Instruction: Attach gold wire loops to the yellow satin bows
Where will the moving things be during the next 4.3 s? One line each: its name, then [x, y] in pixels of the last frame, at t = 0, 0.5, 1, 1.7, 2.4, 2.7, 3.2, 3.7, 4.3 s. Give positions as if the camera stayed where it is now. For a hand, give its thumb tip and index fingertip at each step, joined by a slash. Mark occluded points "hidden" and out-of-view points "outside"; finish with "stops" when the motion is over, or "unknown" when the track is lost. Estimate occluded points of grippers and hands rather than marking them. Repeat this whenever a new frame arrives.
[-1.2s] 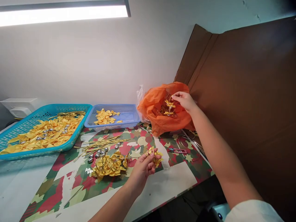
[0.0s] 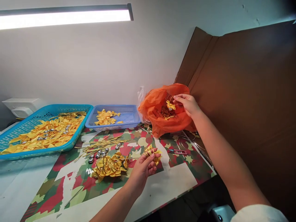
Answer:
small bunch of yellow bows with gold loops: [153, 155] [147, 146] [146, 147] [143, 147] [145, 148] [145, 150] [150, 149] [151, 151] [149, 154]
yellow bows with silver bell and gold loop: [171, 106] [158, 145] [157, 153] [157, 154] [157, 156] [157, 155] [171, 151] [174, 158] [161, 162]
left hand: [157, 154]/[157, 150] [154, 151]/[153, 148] [151, 150]/[150, 150] [148, 147]/[150, 147] [151, 150]/[152, 153] [161, 158]/[158, 154] [156, 154]/[152, 152] [158, 155]/[154, 154] [158, 155]/[157, 156]
right hand: [171, 96]/[173, 99] [155, 132]/[155, 133] [155, 139]/[154, 141] [157, 148]/[156, 149] [156, 152]/[154, 153] [156, 152]/[156, 152] [174, 148]/[175, 147] [178, 154]/[175, 149] [167, 159]/[165, 157]

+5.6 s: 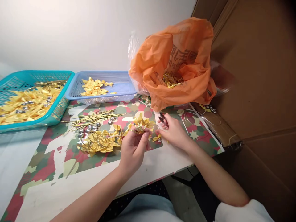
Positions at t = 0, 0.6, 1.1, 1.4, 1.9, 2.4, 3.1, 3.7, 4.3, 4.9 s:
small bunch of yellow bows with gold loops: [142, 126] [156, 137] [156, 136] [156, 137] [154, 137] [153, 134] [153, 136] [155, 136] [159, 138] [161, 139]
yellow bows with silver bell and gold loop: [156, 138] [163, 138] [169, 137] [170, 136] [169, 137] [168, 138] [176, 147] [175, 131] [167, 135] hidden
pink thread snips: [162, 118] [186, 131] [187, 129] [175, 141] [167, 140] [186, 125] [190, 128] stops
left hand: [150, 132]/[149, 133] [159, 139]/[160, 131] [162, 141]/[158, 135] [161, 141]/[160, 137] [162, 144]/[160, 140] [158, 136]/[155, 134] [164, 141]/[159, 137] [158, 139]/[160, 134] [161, 141]/[165, 139] [162, 142]/[163, 143]
right hand: [158, 130]/[161, 125] [158, 128]/[179, 133] [180, 140]/[182, 125] [176, 145]/[175, 144] [171, 143]/[171, 144] [183, 125]/[183, 123] [183, 132]/[179, 138] [179, 127]/[181, 129] [163, 138]/[170, 136] [162, 141]/[170, 139]

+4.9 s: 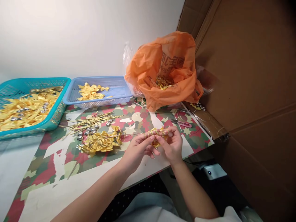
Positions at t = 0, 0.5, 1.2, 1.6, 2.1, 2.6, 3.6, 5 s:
left hand: [158, 137]/[159, 138] [154, 135]/[159, 136] [158, 138]/[160, 138] [159, 139]/[158, 141] [158, 137]/[157, 141] [157, 137]/[155, 141] [159, 139]/[154, 142] [151, 135]/[156, 133]
right hand: [157, 137]/[165, 135] [160, 136]/[168, 132] [161, 138]/[168, 134] [153, 142]/[164, 138] [153, 141]/[164, 137] [154, 141]/[164, 136] [153, 142]/[161, 138] [157, 116]/[160, 120]

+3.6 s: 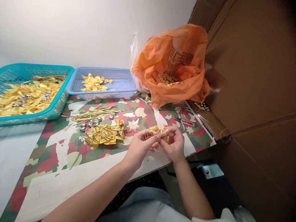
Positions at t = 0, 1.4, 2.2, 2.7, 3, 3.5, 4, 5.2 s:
small bunch of yellow bows with gold loops: [156, 133] [161, 134] [154, 128] [156, 130] [149, 126] [156, 136] [163, 137] [158, 145]
left hand: [164, 136]/[159, 138] [158, 131]/[160, 130] [157, 128]/[155, 125] [161, 134]/[161, 129] [157, 130]/[154, 127] [166, 136]/[160, 136] [172, 142]/[171, 139] [157, 142]/[149, 144]
right hand: [157, 138]/[166, 135] [165, 112]/[167, 117] [183, 90]/[180, 95] [166, 115]/[167, 119] [166, 123]/[167, 124] [177, 135]/[180, 134] [174, 138]/[176, 141] [159, 148]/[167, 143]

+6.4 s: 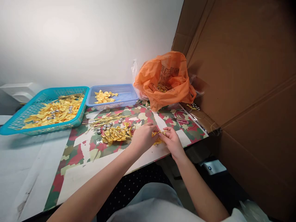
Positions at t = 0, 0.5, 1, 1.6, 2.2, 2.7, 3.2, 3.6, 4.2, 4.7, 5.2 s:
small bunch of yellow bows with gold loops: [159, 136] [159, 135] [166, 135] [162, 132] [155, 129] [154, 132] [153, 133] [153, 133] [152, 134] [147, 135] [147, 135]
left hand: [157, 134]/[157, 134] [139, 140]/[140, 142] [150, 131]/[153, 131] [149, 129]/[150, 128] [148, 127]/[147, 129] [146, 128]/[147, 131] [146, 129]/[148, 132] [147, 129]/[147, 132] [146, 130]/[148, 132] [96, 156]/[92, 158] [95, 150]/[94, 157]
right hand: [158, 132]/[164, 130] [160, 131]/[166, 128] [167, 129]/[173, 123] [161, 128]/[167, 123] [154, 126]/[161, 121] [158, 127]/[157, 121] [153, 129]/[156, 122] [158, 127]/[157, 122] [152, 130]/[156, 124] [153, 127]/[159, 120] [156, 129]/[162, 123]

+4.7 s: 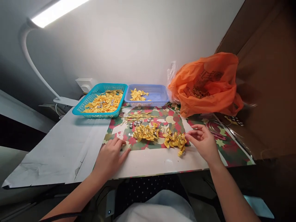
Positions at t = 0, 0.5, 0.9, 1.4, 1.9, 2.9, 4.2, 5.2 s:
small bunch of yellow bows with gold loops: [175, 141] [175, 141] [171, 138] [159, 136] [158, 131] [160, 128] stops
thin white string: [161, 136] [161, 137] [158, 132] [152, 129] [153, 125] [149, 123] stops
left hand: [127, 147]/[124, 148] [127, 142]/[126, 148] [126, 126]/[120, 137] [123, 122]/[118, 131] [127, 120]/[123, 126] [132, 115]/[130, 113] [131, 116]/[130, 114] [130, 115]/[128, 112]
right hand: [185, 134]/[191, 128] [188, 137]/[194, 132] [195, 123]/[200, 118] [193, 116]/[199, 113] [184, 105]/[190, 102] [169, 113]/[174, 113] [170, 115]/[176, 115] [171, 113]/[179, 115]

